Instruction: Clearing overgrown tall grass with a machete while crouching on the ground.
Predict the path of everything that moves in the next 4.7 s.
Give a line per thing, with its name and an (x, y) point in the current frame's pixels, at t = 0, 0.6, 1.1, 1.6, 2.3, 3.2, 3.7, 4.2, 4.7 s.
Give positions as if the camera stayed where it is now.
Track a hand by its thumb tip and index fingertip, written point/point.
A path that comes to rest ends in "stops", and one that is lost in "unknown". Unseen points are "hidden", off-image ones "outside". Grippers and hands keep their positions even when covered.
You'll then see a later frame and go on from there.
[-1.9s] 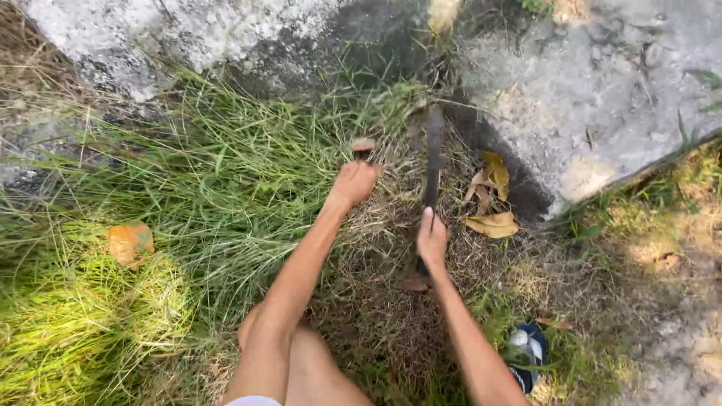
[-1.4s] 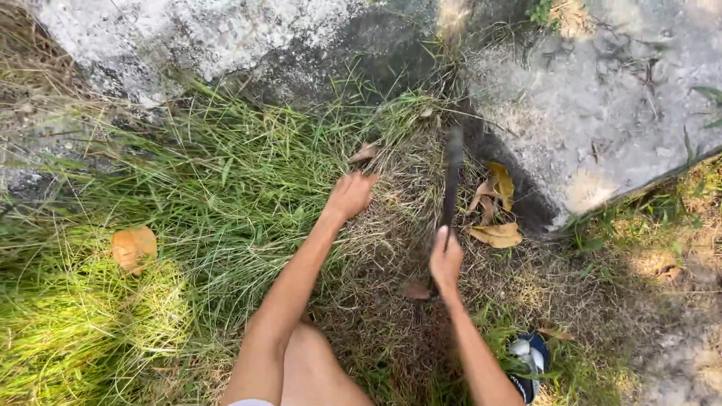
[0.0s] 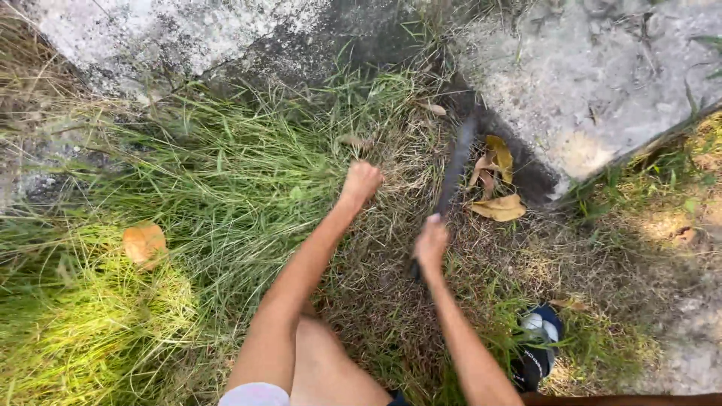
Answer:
dark-bladed machete: (448, 189) (418, 200) (394, 217) (391, 227) (380, 250) (366, 231) (382, 234) (370, 212) (411, 219)
bundle of dry cut grass: (378, 164) (362, 176) (356, 180) (346, 183) (340, 184) (325, 190) (322, 202) (305, 211) (318, 216)
left hand: (366, 175)/(363, 177) (347, 185)/(346, 187) (342, 183)/(342, 185) (321, 195)/(333, 191) (309, 194)/(319, 194) (305, 204)/(314, 193) (288, 219)/(306, 203) (266, 232)/(288, 209) (282, 234)/(282, 195)
right hand: (432, 217)/(421, 225) (411, 223)/(406, 237) (408, 224)/(401, 233) (390, 244)/(388, 258) (383, 270)/(377, 273) (371, 252)/(376, 249) (387, 244)/(383, 255) (379, 239)/(379, 240) (406, 243)/(406, 243)

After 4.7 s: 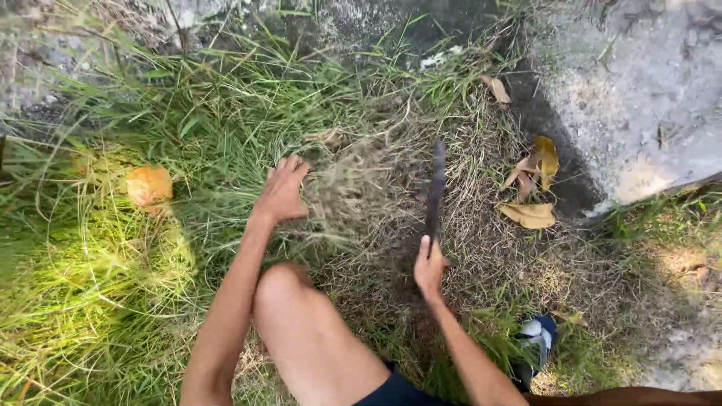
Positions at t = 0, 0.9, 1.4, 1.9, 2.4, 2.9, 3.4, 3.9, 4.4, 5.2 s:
dark-bladed machete: (433, 214) (480, 239) (481, 248) (486, 241) (515, 247) (524, 273) (496, 253) (468, 247) (412, 257) (448, 242)
bundle of dry cut grass: (336, 186) (388, 140) (337, 163) (341, 177) (388, 178) (349, 144) (388, 174) (383, 158) (373, 161) (345, 158)
left hand: (302, 206)/(309, 165) (394, 201)/(413, 147) (325, 188)/(341, 164) (356, 213)/(353, 152) (461, 379)/(503, 364) (361, 207)/(395, 171) (385, 211)/(417, 215) (390, 201)/(395, 186) (391, 202)/(388, 193) (361, 191)/(359, 186)
right hand: (424, 238)/(422, 237) (481, 268)/(493, 267) (482, 268)/(488, 273) (487, 268)/(497, 273) (520, 282)/(529, 283) (524, 299)/(534, 297) (495, 278)/(493, 280) (449, 281)/(445, 273) (419, 280)/(412, 278) (433, 265)/(421, 270)

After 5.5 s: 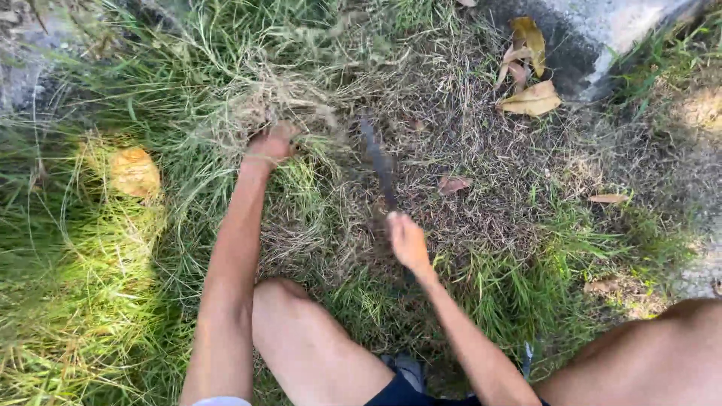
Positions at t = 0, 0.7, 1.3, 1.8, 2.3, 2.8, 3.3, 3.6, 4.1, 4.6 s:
dark-bladed machete: (386, 186) (406, 125) (404, 126) (410, 131) (434, 124) (422, 145) (619, 125) (555, 137) (465, 92) (373, 167)
dark piece of wood: hidden (388, 143) (389, 136) (396, 133) (397, 157) (405, 149) (575, 108) (575, 124) (556, 120) (556, 120)
bundle of dry cut grass: (271, 111) (285, 119) (315, 124) (321, 128) (321, 135) (323, 139) (335, 137) (321, 123) (295, 98) (297, 119)
left hand: (286, 150)/(287, 140) (307, 153)/(304, 142) (322, 165)/(321, 164) (332, 167)/(331, 154) (334, 172)/(336, 154) (335, 171)/(334, 160) (377, 172)/(371, 169) (365, 113)/(347, 83) (338, 105)/(338, 115) (338, 134)/(336, 141)
right hand: (394, 215)/(392, 230) (395, 158)/(398, 158) (395, 163)/(406, 165) (407, 163)/(412, 169) (413, 164)/(420, 165) (416, 189)/(426, 185) (533, 151)/(548, 153) (508, 162)/(530, 167) (440, 140)/(432, 146) (388, 174)/(385, 181)

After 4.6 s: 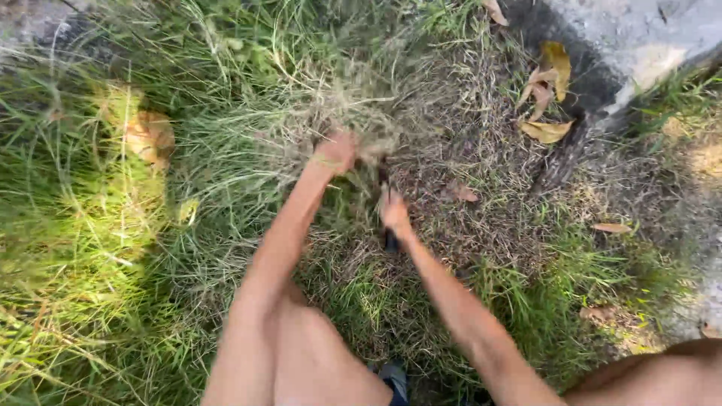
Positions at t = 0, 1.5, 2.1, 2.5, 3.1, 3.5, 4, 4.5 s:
dark-bladed machete: (384, 180) (434, 182) (449, 176) (403, 163) (435, 116) (442, 131) (426, 134) (360, 179)
bundle of dry cut grass: (329, 124) (317, 162) (317, 162) (317, 162) (317, 162) (317, 162) (317, 162) (269, 205)
left hand: (352, 145)/(349, 151) (403, 194)/(409, 141) (362, 131)/(363, 128) (358, 127)/(364, 114) (348, 143)/(358, 128) (348, 146)/(355, 134) (336, 158)/(340, 141) (325, 172)/(335, 157)
right hand: (397, 188)/(393, 195) (437, 207)/(441, 212) (457, 194)/(451, 198) (409, 178)/(410, 191) (423, 153)/(412, 161) (430, 161)/(420, 175) (410, 169)/(399, 182) (377, 188)/(379, 201)

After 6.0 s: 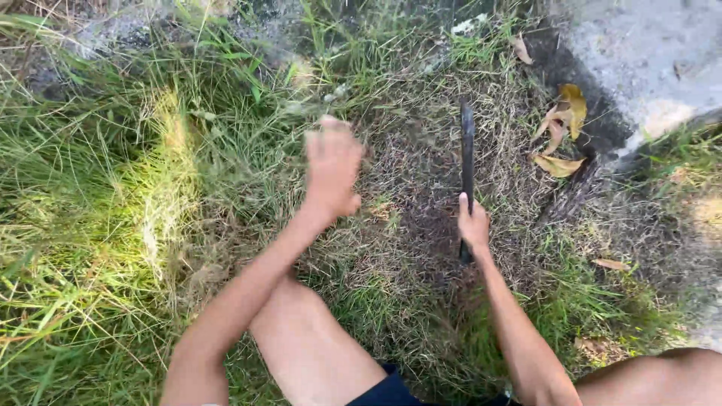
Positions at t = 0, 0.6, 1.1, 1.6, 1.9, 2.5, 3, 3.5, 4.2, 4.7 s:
dark-bladed machete: (467, 175) (468, 202) (464, 206) (453, 191) (458, 193) (509, 110) (500, 90) (520, 83) (480, 102) (420, 134)
handful of green and dry grass: hidden hidden hidden hidden hidden outside (481, 11) (448, 65) (418, 60) (394, 95)
left hand: (358, 204)/(360, 148) (381, 195)/(375, 188) (356, 123)/(354, 117) (380, 129)/(378, 132) (395, 101)/(416, 80) (464, 32)/(484, 3) (464, 40)/(464, 46) (436, 91)/(431, 95) (408, 71)/(402, 70) (387, 116)/(383, 115)
right hand: (461, 197)/(462, 214) (472, 227)/(472, 227) (466, 232)/(466, 233) (449, 209)/(446, 221) (455, 211)/(450, 223) (495, 144)/(481, 162) (496, 117)/(483, 133) (500, 110)/(490, 125) (469, 129)/(457, 149) (423, 158)/(420, 169)

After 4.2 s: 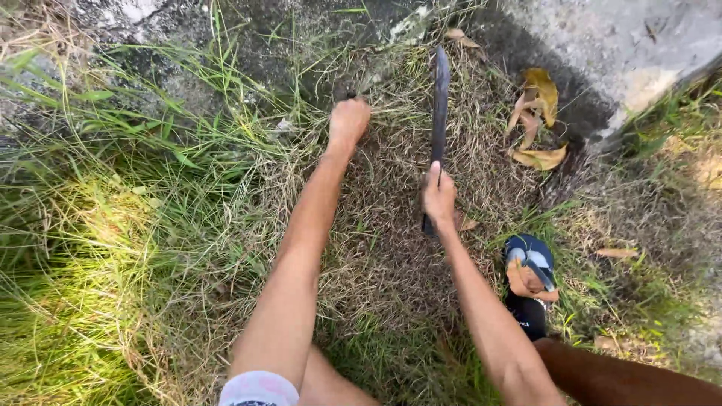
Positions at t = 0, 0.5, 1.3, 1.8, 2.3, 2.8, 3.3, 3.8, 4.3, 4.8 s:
dark-bladed machete: (438, 135) (383, 171) (394, 187) (379, 200) (389, 187) (336, 252) (422, 209) (432, 223) (440, 233) (451, 231)
handful of green and dry grass: (363, 107) (344, 154) (279, 172) (293, 205) (288, 214) (275, 233) (232, 254) (238, 250) (222, 348) (222, 348)
left hand: (357, 107)/(351, 107) (343, 162)/(339, 162) (289, 187)/(296, 156) (294, 199)/(292, 203) (290, 222)/(286, 215) (272, 237)/(267, 233) (250, 258)/(248, 248) (250, 256)/(252, 253) (373, 294)/(350, 235) (326, 301)/(325, 297)
right hand: (431, 165)/(424, 186) (391, 197)/(390, 206) (393, 213)/(389, 233) (377, 227)/(373, 243) (367, 232)/(363, 246) (344, 251)/(345, 251) (421, 235)/(425, 249) (434, 252)/(438, 263) (442, 259)/(446, 271) (451, 258)/(453, 272)

